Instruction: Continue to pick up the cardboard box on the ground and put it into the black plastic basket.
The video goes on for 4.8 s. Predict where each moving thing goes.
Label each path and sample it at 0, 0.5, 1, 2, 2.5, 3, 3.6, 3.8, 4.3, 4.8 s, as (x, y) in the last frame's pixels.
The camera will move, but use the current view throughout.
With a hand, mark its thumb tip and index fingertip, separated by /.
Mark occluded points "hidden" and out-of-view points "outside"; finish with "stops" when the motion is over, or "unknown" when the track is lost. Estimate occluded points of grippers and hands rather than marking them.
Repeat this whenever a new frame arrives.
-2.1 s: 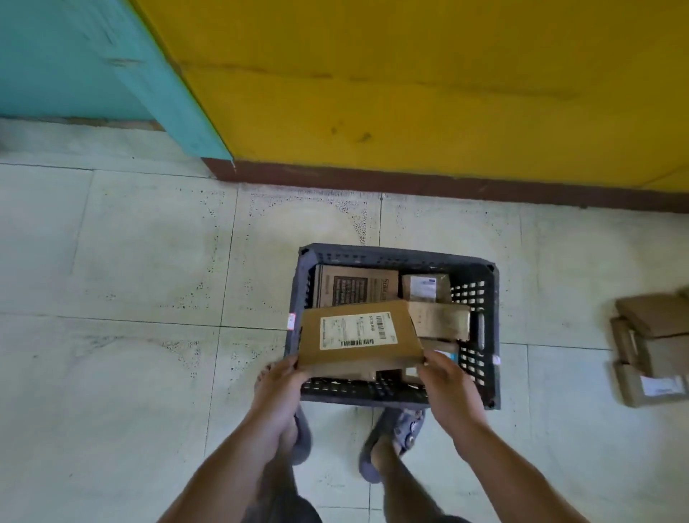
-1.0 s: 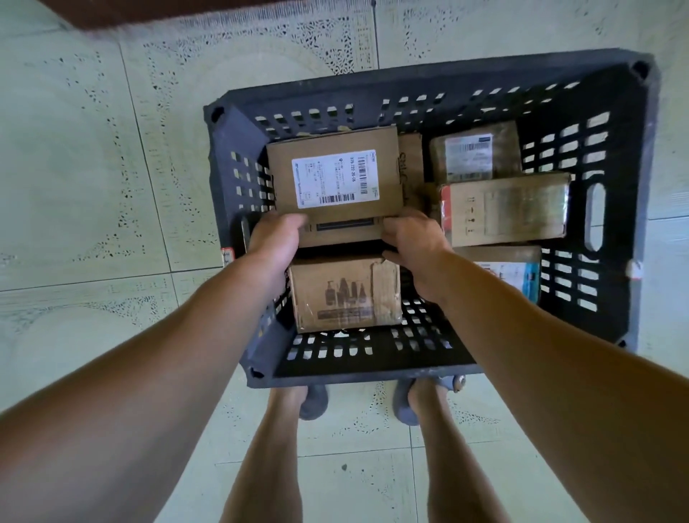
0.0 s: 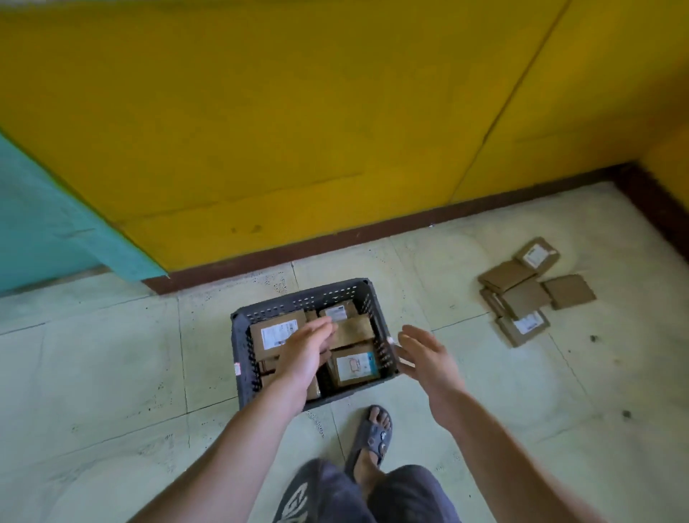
plain brown cardboard box: (506, 275) (506, 275) (506, 275) (506, 275) (504, 273) (507, 270) (569, 221) (599, 214) (662, 243) (595, 384)
left hand: (330, 324)/(338, 317) (568, 337)/(562, 330) outside/(680, 310) (551, 270)/(553, 275) (510, 283)/(514, 278) (510, 281)/(514, 278) (572, 230)/(554, 225) (610, 226)/(588, 217) outside (687, 502)/outside
right hand: (401, 341)/(394, 335) (677, 386)/(658, 372) outside (593, 263)/(592, 260) (536, 272)/(531, 272) (539, 270)/(534, 270) (627, 226)/(617, 220) (668, 222)/(655, 215) outside (672, 343)/(659, 344)

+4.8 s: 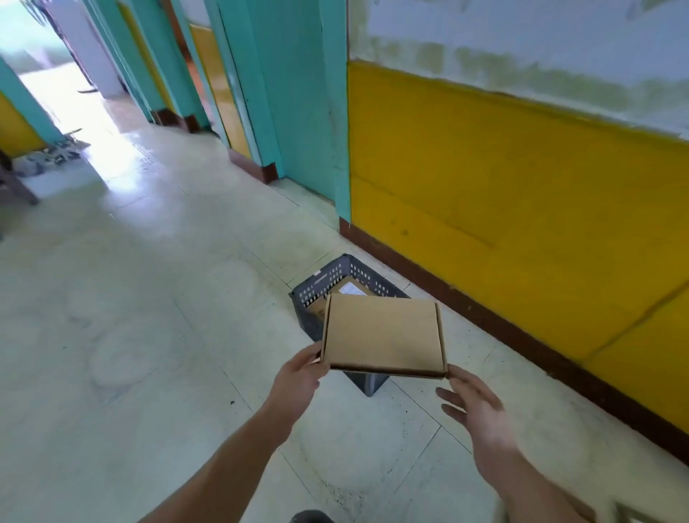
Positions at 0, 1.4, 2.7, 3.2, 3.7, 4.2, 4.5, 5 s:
plain brown cardboard box: (384, 335) (335, 243) (354, 292) stops
left hand: (328, 366)/(339, 347) (303, 224)/(309, 226) (338, 284)/(338, 285) (346, 251)/(349, 254) (357, 221)/(365, 223) (434, 327)/(447, 337) (506, 424)/(519, 433) (650, 466)/(657, 471)
right hand: (457, 382)/(446, 369) (337, 249)/(341, 248) (352, 302)/(353, 306) (365, 276)/(364, 276) (372, 249)/(379, 250) (437, 390)/(449, 392) outside outside

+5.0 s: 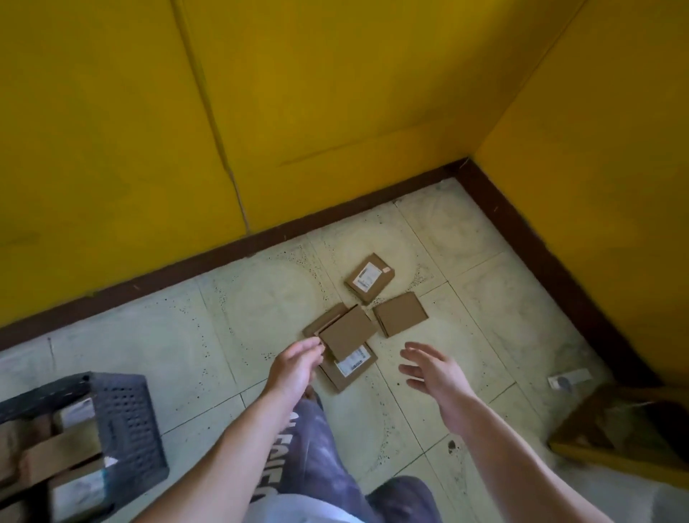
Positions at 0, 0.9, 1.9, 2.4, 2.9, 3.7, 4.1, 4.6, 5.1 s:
plain brown cardboard box: (348, 332) (348, 332) (354, 321) (357, 295) (328, 329) outside outside outside outside
left hand: (318, 348)/(324, 339) (357, 338)/(359, 334) (346, 343)/(349, 335) (350, 324)/(344, 310) (358, 405)/(338, 385) outside unknown
right hand: (408, 347)/(402, 341) (399, 316)/(401, 319) (383, 321)/(376, 319) (408, 289)/(397, 286) (401, 289)/(390, 292) outside outside outside outside

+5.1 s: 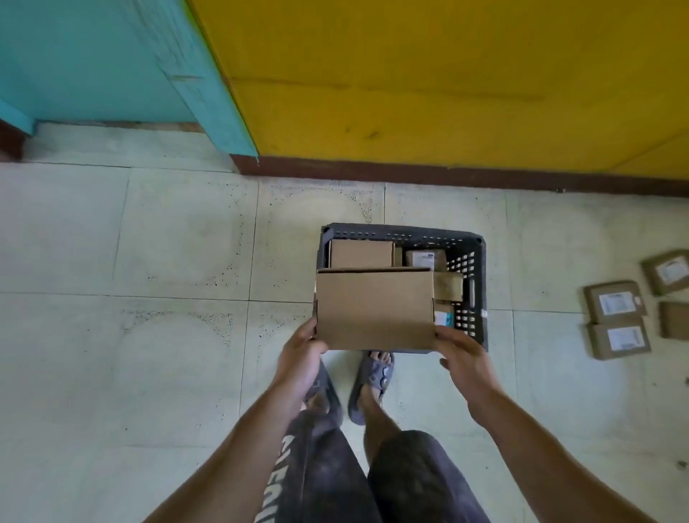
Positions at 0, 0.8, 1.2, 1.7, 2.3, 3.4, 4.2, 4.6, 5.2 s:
plain brown cardboard box: (375, 308) (356, 311) stops
cardboard box with white shipping label: (620, 340) (620, 340) (620, 340) (620, 340) (620, 340) (620, 340) (620, 340) (620, 336) outside

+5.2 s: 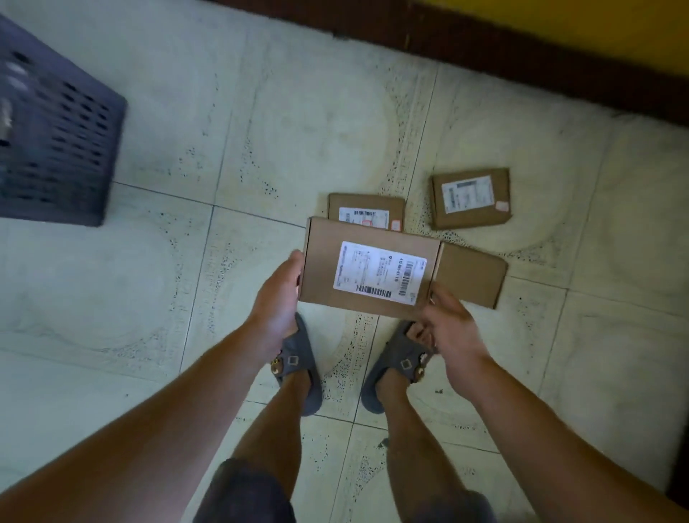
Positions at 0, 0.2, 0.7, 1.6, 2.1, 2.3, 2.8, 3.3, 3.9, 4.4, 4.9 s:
cardboard box with white shipping label: (369, 270) (356, 260) hidden hidden outside outside outside outside outside outside outside
left hand: (300, 254)/(322, 264) (235, 245)/(255, 243) unknown
right hand: (412, 301)/(405, 281) (451, 321)/(441, 279) unknown

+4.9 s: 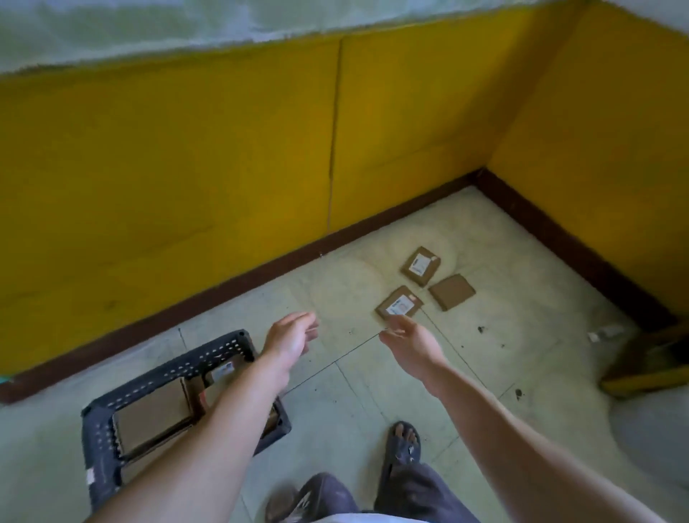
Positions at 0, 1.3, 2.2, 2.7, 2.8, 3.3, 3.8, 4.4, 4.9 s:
plain brown cardboard box: (452, 291) (452, 291) (452, 291) (448, 289) (448, 289) (466, 255) (501, 195) (503, 249) (400, 326)
left hand: (312, 315)/(316, 316) (543, 219)/(539, 224) (470, 262)/(467, 271) (433, 280)/(427, 295) (434, 280)/(431, 295) (453, 241)/(449, 259) (496, 180)/(476, 206) (519, 277)/(504, 279) (399, 376)/(381, 378)
right hand: (381, 331)/(375, 322) (590, 211)/(580, 212) (496, 254)/(489, 256) (465, 284)/(463, 281) (463, 285)/(459, 283) (486, 252)/(477, 251) (530, 190)/(512, 186) (510, 219)/(498, 220) (416, 282)/(403, 286)

